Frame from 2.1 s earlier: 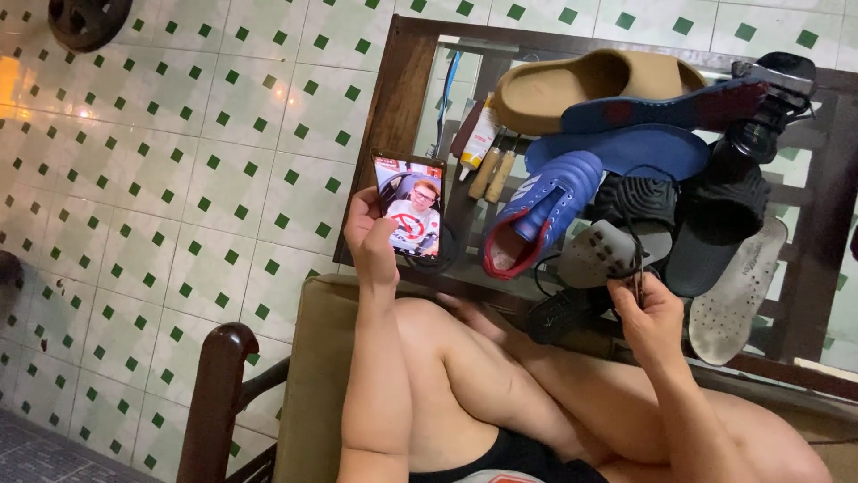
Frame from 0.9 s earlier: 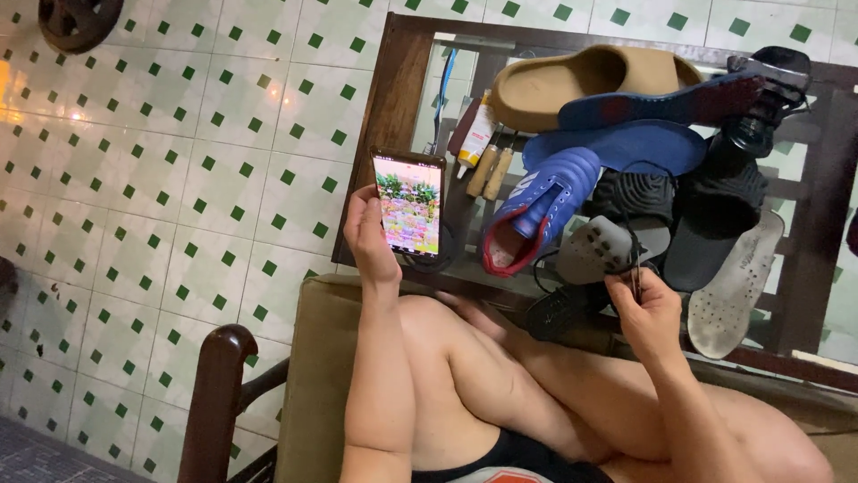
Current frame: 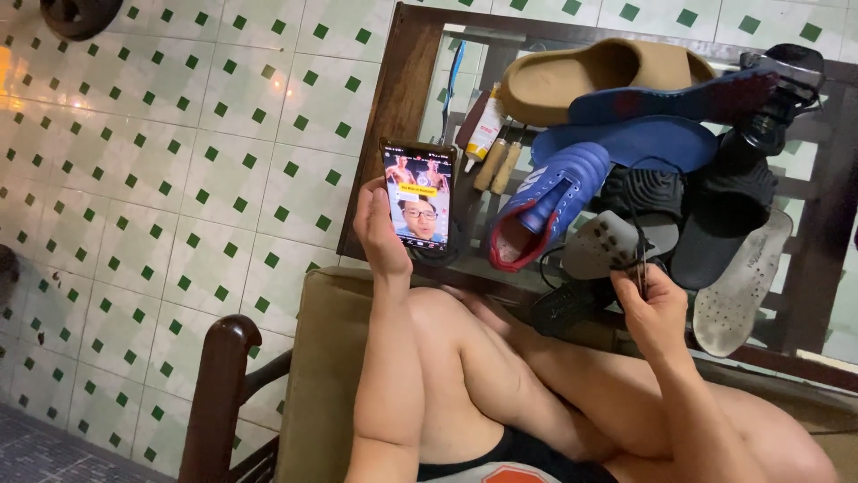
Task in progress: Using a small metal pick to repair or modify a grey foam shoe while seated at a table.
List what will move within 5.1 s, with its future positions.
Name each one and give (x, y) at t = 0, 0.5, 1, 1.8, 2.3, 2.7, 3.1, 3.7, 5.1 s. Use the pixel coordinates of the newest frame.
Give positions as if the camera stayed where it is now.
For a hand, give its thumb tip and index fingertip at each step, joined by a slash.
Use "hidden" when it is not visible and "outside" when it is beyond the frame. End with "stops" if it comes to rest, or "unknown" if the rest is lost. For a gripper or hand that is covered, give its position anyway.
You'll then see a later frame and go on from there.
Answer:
left hand: (377, 194)/(392, 183) (397, 212)/(396, 183) (391, 206)/(402, 191) (401, 222)/(404, 195) (383, 202)/(389, 187) (451, 231)/(374, 188) (464, 259)/(421, 232) (640, 347)/(638, 293) (621, 349)/(622, 299)
right hand: (621, 270)/(621, 288) (621, 271)/(623, 292) (621, 275)/(628, 295) (622, 274)/(632, 297) (621, 274)/(635, 299) (620, 276)/(637, 302) (616, 277)/(621, 296) (623, 284)/(622, 302) (626, 291)/(627, 311)

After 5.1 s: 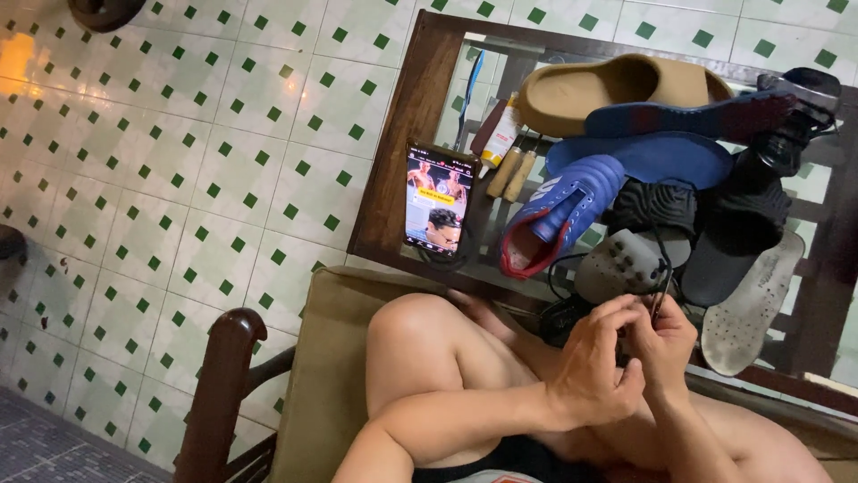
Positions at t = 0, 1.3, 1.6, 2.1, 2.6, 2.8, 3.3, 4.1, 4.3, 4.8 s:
small metal pick: (657, 305) (651, 310) (650, 310) (650, 309) (650, 309) (650, 309) (669, 312) (696, 295) (666, 315) (659, 311)
black shoelace: (666, 264) (662, 263) (662, 264) (663, 262) (663, 263) (664, 261) (669, 273) (637, 257) (640, 258) (652, 263)
left hand: (632, 361)/(636, 311) (620, 332)/(618, 303) (619, 331)/(617, 306) (618, 331)/(617, 303) (618, 332)/(619, 302) (619, 327)/(618, 302) (607, 293)/(584, 259) (619, 281)/(611, 272) (622, 282)/(606, 279) (631, 287)/(619, 286)
right hand: (637, 304)/(637, 324) (633, 302)/(632, 325) (631, 304)/(632, 325) (630, 303)/(631, 323) (632, 305)/(633, 325) (634, 302)/(635, 326) (641, 306)/(641, 319) (706, 327)/(704, 312) (686, 331)/(681, 324) (678, 322)/(674, 316)

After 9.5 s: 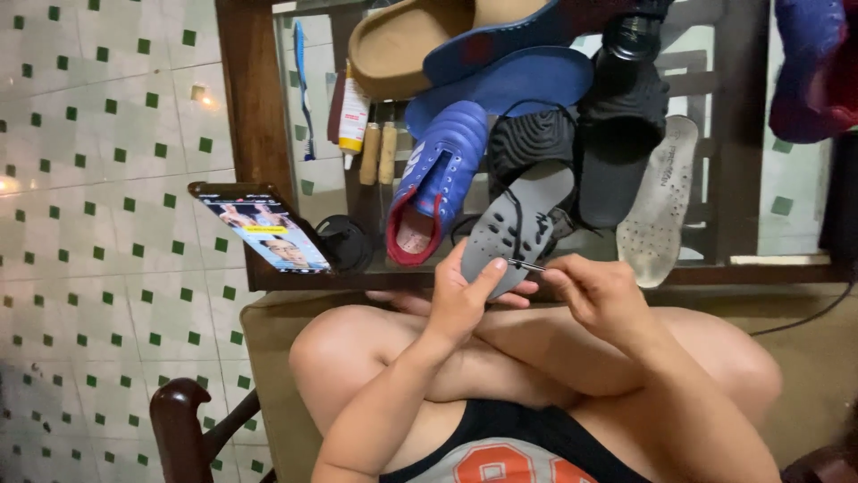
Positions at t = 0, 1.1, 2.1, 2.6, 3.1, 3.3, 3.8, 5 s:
right hand: (550, 272)/(542, 275) (548, 270)/(553, 261) (553, 268)/(546, 271) (557, 262)/(557, 268) (549, 266)/(549, 262) (557, 263)/(553, 267) (546, 268)/(541, 269) (549, 274)/(541, 270)

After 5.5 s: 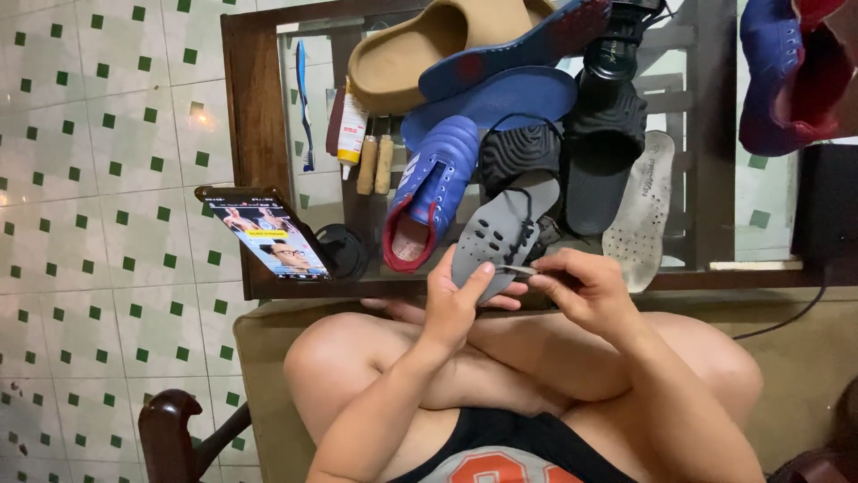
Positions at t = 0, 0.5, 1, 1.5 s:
right hand: (532, 278)/(532, 268) (539, 274)/(535, 294) (537, 271)/(535, 267) (532, 278)/(535, 272)

